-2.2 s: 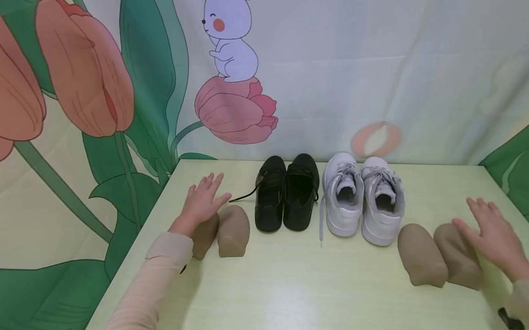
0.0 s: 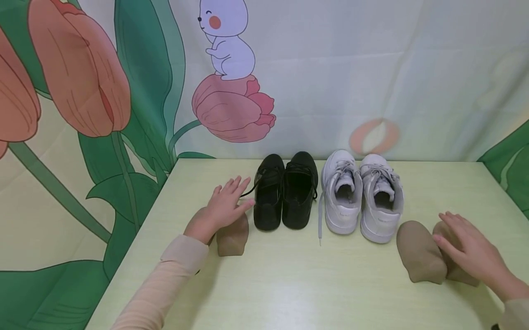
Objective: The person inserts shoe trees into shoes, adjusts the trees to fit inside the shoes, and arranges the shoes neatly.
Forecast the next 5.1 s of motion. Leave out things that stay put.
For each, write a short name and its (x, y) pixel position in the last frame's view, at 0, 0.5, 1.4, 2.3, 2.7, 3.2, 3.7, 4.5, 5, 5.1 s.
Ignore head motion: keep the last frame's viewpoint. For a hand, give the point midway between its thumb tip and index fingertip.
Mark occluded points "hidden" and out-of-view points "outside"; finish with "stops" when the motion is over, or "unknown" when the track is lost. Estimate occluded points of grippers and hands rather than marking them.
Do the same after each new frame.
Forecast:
right hand: (412, 217) (407, 225) (398, 233) (392, 233) (391, 233) (391, 238) (391, 243) (391, 249) (393, 245) (394, 243)

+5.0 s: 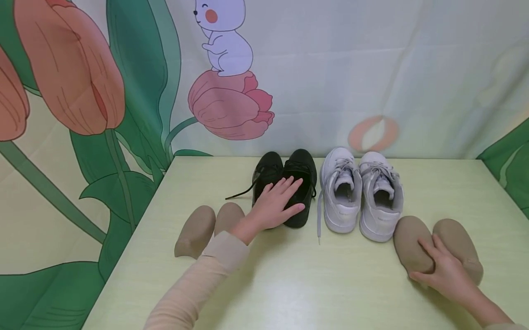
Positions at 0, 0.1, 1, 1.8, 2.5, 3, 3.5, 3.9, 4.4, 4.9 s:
tan foam shoe tree: (414, 245) (415, 244) (417, 238) (419, 236) (425, 229) (427, 222) (429, 216) (429, 212) (427, 205) (423, 199)
right hand: (392, 244) (393, 242) (394, 239) (395, 235) (400, 230) (402, 223) (403, 217) (403, 213) (402, 208) (400, 203)

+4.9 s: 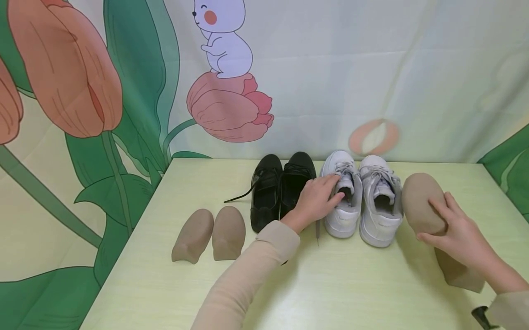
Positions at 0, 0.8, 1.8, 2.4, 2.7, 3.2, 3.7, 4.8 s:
tan foam shoe tree: (424, 204) (415, 199) (401, 185) (392, 191) stops
left hand: (327, 183) (329, 182) (330, 174) stops
right hand: (400, 208) (391, 203) (382, 192) (374, 198) (374, 198) unknown

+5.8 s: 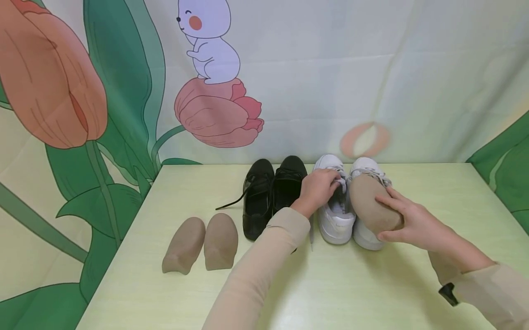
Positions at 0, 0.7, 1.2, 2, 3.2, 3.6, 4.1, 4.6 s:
tan foam shoe tree: (374, 204) (362, 207) (358, 207) (353, 207) (347, 207) stops
right hand: (358, 210) (347, 211) (344, 210) (340, 208) (336, 206) (332, 204) (330, 197) (331, 199)

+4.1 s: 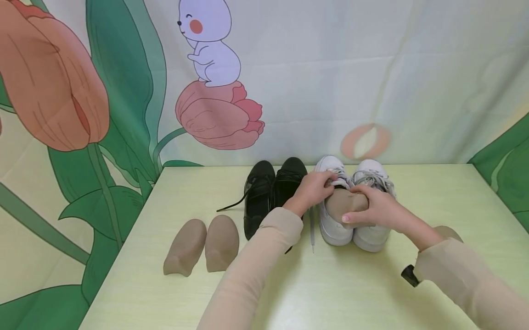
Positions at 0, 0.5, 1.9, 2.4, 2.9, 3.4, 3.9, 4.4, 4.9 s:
tan foam shoe tree: (345, 207) (347, 208) (344, 197) stops
right hand: (331, 199) (331, 201) (329, 188) stops

